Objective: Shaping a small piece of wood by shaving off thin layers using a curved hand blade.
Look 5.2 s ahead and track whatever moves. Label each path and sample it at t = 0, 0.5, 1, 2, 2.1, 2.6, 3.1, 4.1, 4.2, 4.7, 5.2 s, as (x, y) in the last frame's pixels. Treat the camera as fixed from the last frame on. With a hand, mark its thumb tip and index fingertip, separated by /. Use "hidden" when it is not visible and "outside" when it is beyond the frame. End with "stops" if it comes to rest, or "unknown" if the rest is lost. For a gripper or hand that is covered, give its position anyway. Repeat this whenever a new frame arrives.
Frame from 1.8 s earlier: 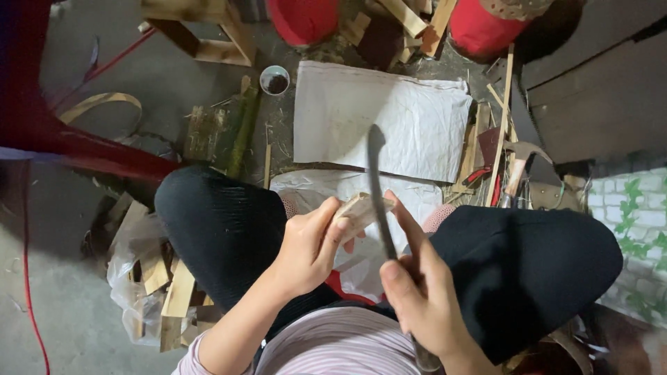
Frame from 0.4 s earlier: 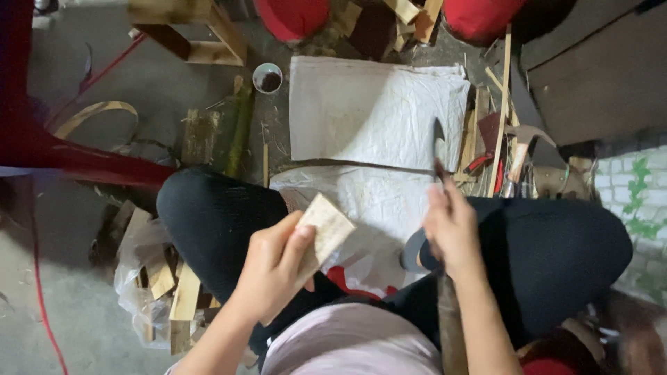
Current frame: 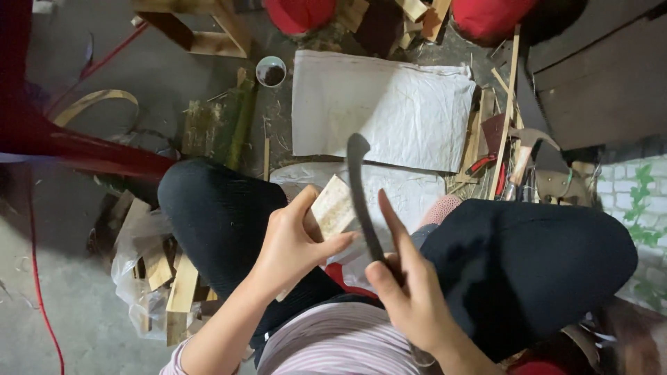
small flat wooden slat: (318, 229) (312, 238) (312, 235) (307, 235) (301, 244) (346, 254) (355, 276) (322, 303) (321, 302) (313, 287) (293, 298)
curved hand blade: (371, 237) (356, 240) (354, 241) (361, 234) (420, 209) (398, 226) (391, 255) (394, 303) (379, 302) (347, 302) (362, 288)
left hand: (354, 235)/(315, 226) (333, 248)/(303, 240) (331, 244)/(301, 235) (322, 246)/(295, 235) (322, 262)/(293, 252) (365, 271)/(347, 246) (389, 292)/(361, 246) (340, 290)/(359, 251) (337, 291)/(360, 254) (331, 293)/(327, 276) (323, 274)/(327, 273)
right hand: (371, 263)/(386, 195) (347, 267)/(366, 206) (352, 271)/(365, 206) (354, 257)/(365, 218) (410, 205)/(406, 215) (395, 212)/(389, 202) (378, 253)/(389, 229) (405, 338)/(392, 274) (387, 334)/(380, 270) (355, 337)/(357, 268) (364, 315)/(371, 262)

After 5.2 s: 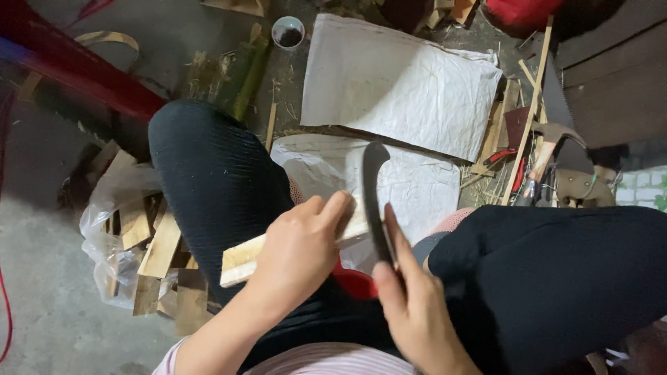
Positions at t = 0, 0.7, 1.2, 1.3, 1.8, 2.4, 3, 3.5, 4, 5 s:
small flat wooden slat: (295, 242) (289, 231) (280, 244) (273, 239) (285, 221) (281, 223) (277, 220) (266, 237) (268, 226) (271, 230)
curved hand blade: (379, 237) (368, 253) (445, 226) (461, 229) (364, 254) (376, 251) (357, 264) (447, 235) (353, 250) (424, 233)
left hand: (334, 219)/(338, 217) (308, 232)/(323, 213) (320, 226)/(314, 237) (316, 218)/(308, 227) (327, 207)/(322, 215) (329, 208)/(319, 214) (310, 207)/(317, 213) (303, 221)/(299, 233) (308, 210)/(305, 217) (287, 218)/(307, 215)
right hand: (380, 266)/(391, 210) (379, 303)/(378, 233) (440, 240)/(445, 206) (452, 250)/(460, 207) (378, 312)/(381, 241) (393, 316)/(387, 236) (380, 327)/(371, 247) (450, 256)/(437, 289) (370, 299)/(360, 233) (431, 274)/(412, 216)

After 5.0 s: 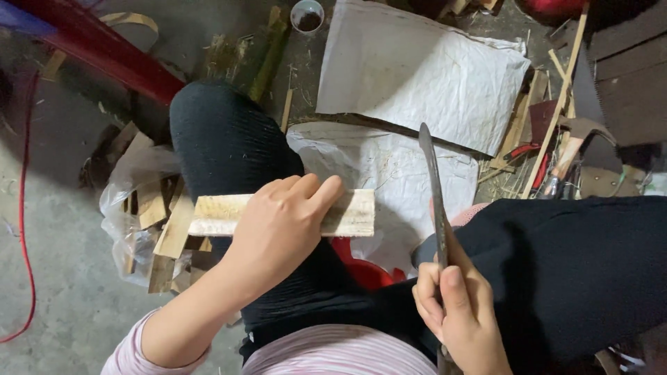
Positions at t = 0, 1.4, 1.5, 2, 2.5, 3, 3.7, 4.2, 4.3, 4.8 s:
small flat wooden slat: (283, 215) (290, 218) (293, 218) (376, 194) (393, 194) (412, 171) (431, 174) stops
curved hand blade: (441, 224) (402, 225) (394, 223) (437, 185) (484, 177) (479, 173) (479, 175) (473, 173) (476, 176) (490, 173)
left hand: (300, 204)/(321, 201) (321, 211)/(322, 211) (325, 211)/(326, 209) (407, 231)/(392, 211) (387, 142)/(433, 178) (405, 144)/(448, 169) (425, 171)/(460, 166) (431, 180)/(456, 158) (430, 178)/(457, 158) (439, 183)/(458, 161)
right hand: (448, 266)/(429, 207) (418, 280)/(399, 207) (415, 278)/(397, 206) (456, 219)/(422, 179) (500, 195)/(473, 161) (501, 199)/(462, 163) (501, 207)/(461, 163) (490, 211)/(467, 157) (494, 215)/(468, 161) (510, 202)/(469, 157)

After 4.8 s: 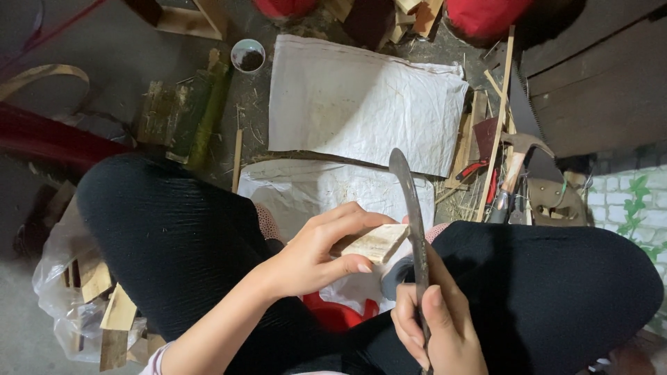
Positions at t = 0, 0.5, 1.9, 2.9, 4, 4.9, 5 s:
small flat wooden slat: (360, 246) (289, 262) (254, 253) (267, 254) (272, 243) (266, 258) (265, 267)
curved hand blade: (418, 245) (447, 242) (347, 253) (354, 257) (403, 260) (342, 275) (339, 280)
left hand: (366, 267)/(392, 225) (383, 274)/(340, 217) (331, 242)/(305, 229) (302, 248)/(315, 233) (325, 245)/(334, 214) (291, 253)/(296, 258) (297, 261)/(295, 267)
right hand: (433, 287)/(402, 221) (456, 272)/(440, 216) (357, 294)/(350, 235) (361, 313)/(365, 237) (411, 306)/(401, 242) (339, 338)/(369, 265) (335, 340)/(365, 269)

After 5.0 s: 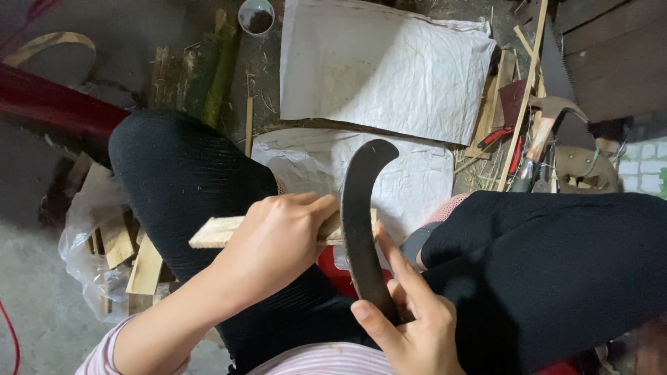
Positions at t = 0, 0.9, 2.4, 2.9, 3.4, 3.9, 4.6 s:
small flat wooden slat: (283, 230) (283, 222) (299, 211) (293, 230) (262, 243) (267, 219) (263, 227)
curved hand blade: (360, 242) (367, 239) (403, 237) (379, 242) (405, 218) (354, 252) (404, 233)
left hand: (315, 224)/(314, 230) (316, 216)/(313, 222) (333, 208)/(336, 206) (329, 230)/(329, 224) (279, 230)/(294, 231) (278, 207)/(306, 207) (279, 215)/(301, 217)
right hand: (357, 301)/(387, 231) (373, 298)/(394, 222) (415, 312)/(425, 225) (385, 311)/(395, 231) (397, 240)/(407, 194) (364, 310)/(376, 225) (420, 293)/(403, 215)

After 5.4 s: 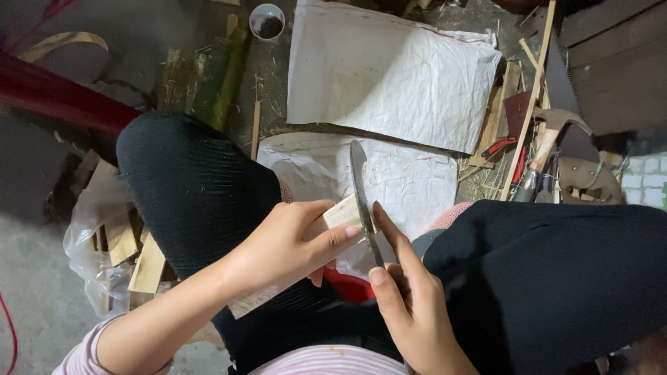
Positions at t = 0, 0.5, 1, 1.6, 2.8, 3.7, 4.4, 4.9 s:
small flat wooden slat: (297, 255) (301, 249) (316, 254) (306, 259) (329, 240) (317, 267) (301, 249) (312, 241)
curved hand blade: (368, 229) (440, 216) (359, 250) (407, 233) (417, 236) (367, 238) (348, 245) (409, 235)
left hand: (361, 229)/(329, 247) (329, 250)/(298, 264) (352, 253)/(322, 262) (320, 261)/(306, 280) (341, 238)/(318, 255) (358, 235)/(341, 255) (336, 254)/(301, 257) (344, 255)/(319, 215)
right hand: (375, 268)/(381, 210) (433, 235)/(437, 200) (368, 304)/(389, 226) (407, 257)/(391, 242) (424, 270)/(403, 214) (382, 284)/(378, 219) (354, 285)/(355, 231) (416, 258)/(392, 217)

